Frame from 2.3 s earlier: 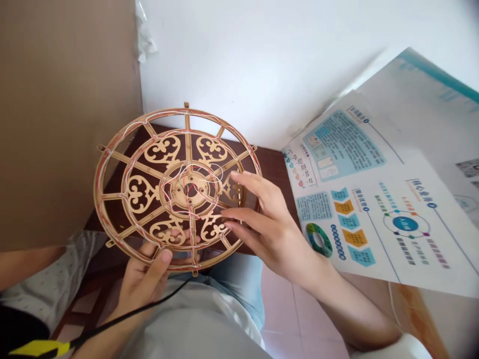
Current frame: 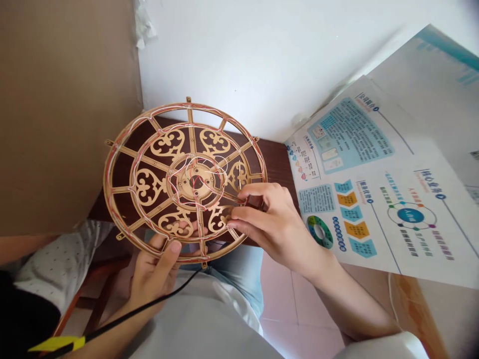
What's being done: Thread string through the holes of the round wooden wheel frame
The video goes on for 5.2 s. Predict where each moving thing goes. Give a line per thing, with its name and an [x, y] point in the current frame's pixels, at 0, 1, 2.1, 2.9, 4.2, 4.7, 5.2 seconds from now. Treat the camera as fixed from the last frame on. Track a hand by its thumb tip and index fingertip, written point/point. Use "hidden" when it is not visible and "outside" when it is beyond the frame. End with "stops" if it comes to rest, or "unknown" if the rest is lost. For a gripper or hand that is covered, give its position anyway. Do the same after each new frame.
round wooden wheel frame: [195, 182] [193, 180] [190, 174] [187, 177] [201, 183] [204, 186] [204, 187]
thin red and white string: [220, 199] [222, 199] [213, 187] [209, 181] [214, 186] [219, 188] [221, 186]
left hand: [179, 237]/[184, 228] [178, 237]/[178, 220] [175, 231]/[181, 219] [186, 237]/[192, 223] [183, 237]/[190, 207] [188, 241]/[193, 215] [186, 239]/[195, 218]
right hand: [233, 222]/[233, 219] [239, 234]/[240, 229] [248, 270]/[245, 295] [207, 240]/[208, 256] [204, 246]/[204, 244] [202, 243]/[196, 241] [204, 274]/[203, 276]

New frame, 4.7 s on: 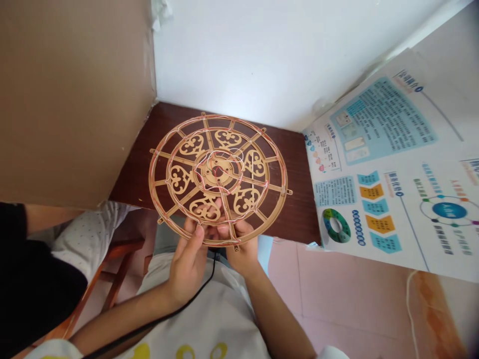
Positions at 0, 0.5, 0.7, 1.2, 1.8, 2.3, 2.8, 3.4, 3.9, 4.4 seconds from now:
round wooden wheel frame: [218, 172] [218, 172] [213, 166] [223, 169] [214, 171] [220, 182] [212, 163] [217, 157] [215, 161] [230, 182]
thin red and white string: [234, 174] [236, 171] [232, 167] [240, 171] [236, 173] [243, 186] [232, 166] [235, 161] [238, 164] [246, 193]
left hand: [202, 223]/[207, 199] [199, 221]/[209, 202] [198, 220]/[202, 194] [203, 226]/[213, 203] [174, 224]/[187, 199] [167, 222]/[185, 206] [180, 186]/[181, 176] [188, 172]/[192, 168] [183, 190]/[184, 182] [190, 205]/[196, 192]
right hand: [214, 226]/[209, 225] [216, 256]/[215, 258] [225, 264]/[226, 279] [221, 241]/[215, 247] [281, 257]/[262, 223] [263, 225]/[258, 211] [245, 199]/[237, 190] [273, 192]/[234, 178] [303, 202]/[293, 212] [254, 204]/[237, 205]

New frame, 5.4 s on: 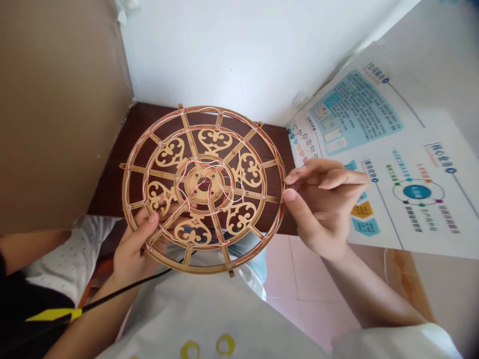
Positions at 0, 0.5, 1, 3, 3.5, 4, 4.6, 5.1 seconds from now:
round wooden wheel frame: [204, 184] [217, 189] [218, 193] [220, 189] [222, 188] [221, 193] [208, 182] [207, 182]
thin red and white string: [227, 185] [237, 199] [239, 202] [239, 196] [239, 199] [240, 203] [235, 192] [229, 194]
left hand: [160, 213]/[163, 200] [172, 211]/[181, 199] [178, 216]/[184, 200] [188, 213]/[197, 208] [186, 212]/[194, 200] [180, 214]/[188, 208] [178, 216]/[181, 209] unknown
right hand: [289, 192]/[311, 193] [245, 227]/[236, 225] [247, 230]/[224, 235] [216, 221]/[213, 210] unknown

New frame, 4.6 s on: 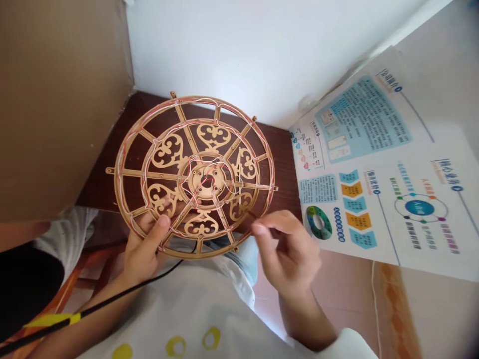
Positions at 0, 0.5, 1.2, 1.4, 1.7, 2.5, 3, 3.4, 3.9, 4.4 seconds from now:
thin red and white string: [232, 193] [226, 194] [231, 190] [233, 189] [223, 181] [231, 194] [225, 198] [238, 197] [225, 187] [231, 184]
right hand: [258, 222]/[259, 227] [226, 205]/[233, 216] [249, 203]/[247, 213] [268, 212]/[266, 212] [325, 213]/[311, 236] [232, 213]/[229, 210] [228, 208]/[224, 214] [245, 215]/[251, 223] [395, 236]/[343, 270] [265, 209]/[266, 207]

